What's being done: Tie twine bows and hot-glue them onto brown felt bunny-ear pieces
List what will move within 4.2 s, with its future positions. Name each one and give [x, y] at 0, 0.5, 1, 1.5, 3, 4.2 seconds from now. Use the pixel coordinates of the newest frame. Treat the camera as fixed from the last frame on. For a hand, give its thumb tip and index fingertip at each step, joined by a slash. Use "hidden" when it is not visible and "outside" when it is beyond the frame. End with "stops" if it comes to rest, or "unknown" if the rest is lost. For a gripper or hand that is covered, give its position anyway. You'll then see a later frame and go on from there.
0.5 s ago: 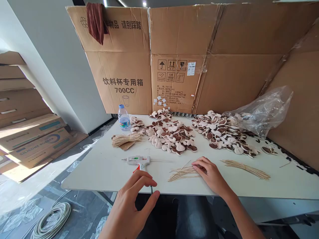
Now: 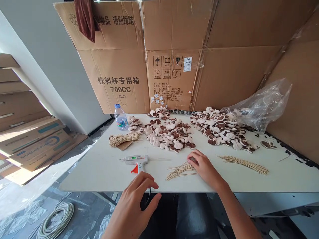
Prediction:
beige twine strand: hidden hidden [193, 152] [167, 193] [166, 186] [153, 194]
left hand: [156, 192]/[157, 191] [156, 192]/[156, 192] [154, 185]/[154, 183] [166, 205]/[169, 191] [148, 183]/[153, 178] unknown
right hand: [189, 158]/[188, 163] [190, 156]/[191, 162] [197, 154]/[191, 152] [183, 186]/[180, 191] [184, 184]/[182, 190] [170, 203]/[161, 207]

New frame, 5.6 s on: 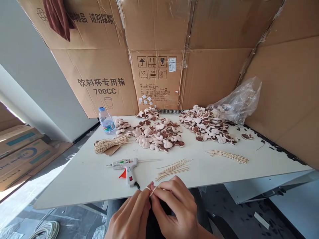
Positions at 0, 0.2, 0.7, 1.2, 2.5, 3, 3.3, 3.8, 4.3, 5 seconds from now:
beige twine strand: [152, 191] [154, 188] [157, 189] [158, 191] [153, 198] [154, 200] [155, 202] [151, 199] [149, 200] [153, 197]
left hand: [147, 203]/[156, 190] [150, 204]/[156, 182] [153, 204]/[160, 192] [152, 199]/[162, 197] [155, 199]/[157, 204] [157, 203]/[154, 207] [156, 203]/[153, 209] [151, 196]/[150, 203] [151, 202]/[147, 206] [152, 196]/[151, 201]
right hand: [157, 190]/[150, 194] [159, 189]/[154, 195] [158, 193]/[164, 198] [160, 192]/[163, 196] [159, 198]/[160, 205] [157, 204]/[161, 209] [156, 205]/[161, 210] [151, 197]/[152, 203] [149, 202]/[154, 210] [154, 198]/[159, 203]

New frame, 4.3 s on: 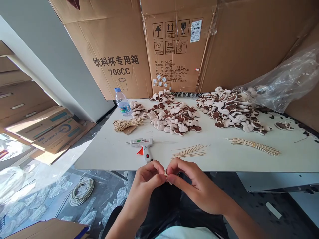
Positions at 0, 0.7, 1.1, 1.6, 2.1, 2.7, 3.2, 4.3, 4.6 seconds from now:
beige twine strand: [166, 175] [169, 173] [170, 172] [169, 176] [171, 175] [171, 176] [169, 172] [171, 175] [173, 175]
left hand: [168, 176]/[164, 180] [169, 172]/[168, 176] [170, 173]/[170, 175] [171, 176]/[169, 179] [172, 173]/[169, 179] [171, 175]/[169, 179] [170, 170]/[169, 174] [171, 175]/[168, 177] [174, 175]/[172, 179]
right hand: [167, 176]/[171, 184] [172, 174]/[176, 179] [171, 173]/[169, 173] [172, 177]/[174, 179] [172, 176]/[174, 176] [174, 179]/[179, 178] [172, 172]/[173, 175] [175, 176]/[177, 177] [176, 174]/[179, 178]

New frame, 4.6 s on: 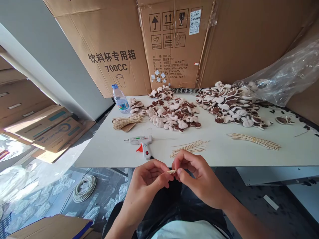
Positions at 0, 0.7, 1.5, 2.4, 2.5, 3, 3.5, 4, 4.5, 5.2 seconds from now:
beige twine strand: [172, 171] [171, 173] [166, 175] [168, 172] [167, 171] [168, 175] [167, 178] [165, 177] [165, 178] [163, 168]
left hand: [173, 172]/[171, 176] [165, 176]/[170, 178] [160, 171]/[161, 179] [168, 171]/[166, 174] [167, 171]/[165, 174] [168, 174]/[167, 175] [165, 177]/[170, 177] [156, 174]/[160, 182] [157, 172]/[158, 185] [155, 170]/[157, 166]
right hand: [175, 171]/[178, 174] [174, 174]/[175, 177] [170, 182]/[176, 186] [171, 169]/[173, 168] [171, 168]/[171, 168] [172, 174]/[171, 176] [171, 176]/[171, 180] [169, 178]/[175, 186] [168, 181]/[178, 190] [170, 172]/[172, 178]

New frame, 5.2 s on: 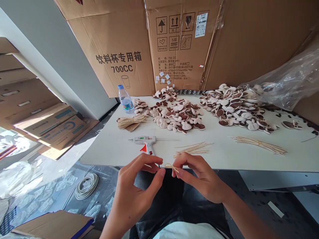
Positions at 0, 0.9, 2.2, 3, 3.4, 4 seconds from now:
left hand: [161, 168]/[163, 164] [163, 168]/[168, 173] [171, 171]/[173, 160] [168, 164]/[173, 160] [167, 163]/[171, 160] [167, 161]/[169, 164]
right hand: [176, 171]/[177, 176] [177, 173]/[177, 178] [176, 170]/[174, 170] [176, 167]/[166, 154] [176, 166]/[170, 166] [177, 166]/[174, 170]

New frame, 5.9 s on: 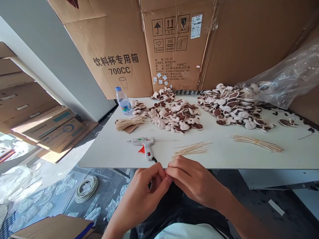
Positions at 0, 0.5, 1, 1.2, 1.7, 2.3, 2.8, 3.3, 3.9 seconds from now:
beige twine strand: [165, 170] [166, 176] [167, 182] [168, 184] [179, 214] [177, 191] [173, 178] [173, 174] [167, 170]
left hand: [171, 174]/[161, 189] [172, 180]/[159, 193] [168, 183]/[168, 202] [173, 188]/[163, 210] [184, 220]/outside [172, 191]/[166, 223] [174, 181]/[177, 195] [169, 172]/[172, 195] [170, 176]/[162, 196]
right hand: [170, 175]/[166, 178] [172, 175]/[173, 185] [171, 175]/[171, 181] [170, 181]/[173, 190] [179, 229]/[200, 221] [193, 195]/[176, 182] [178, 181]/[166, 177] [177, 176]/[167, 176] [172, 180]/[170, 182]

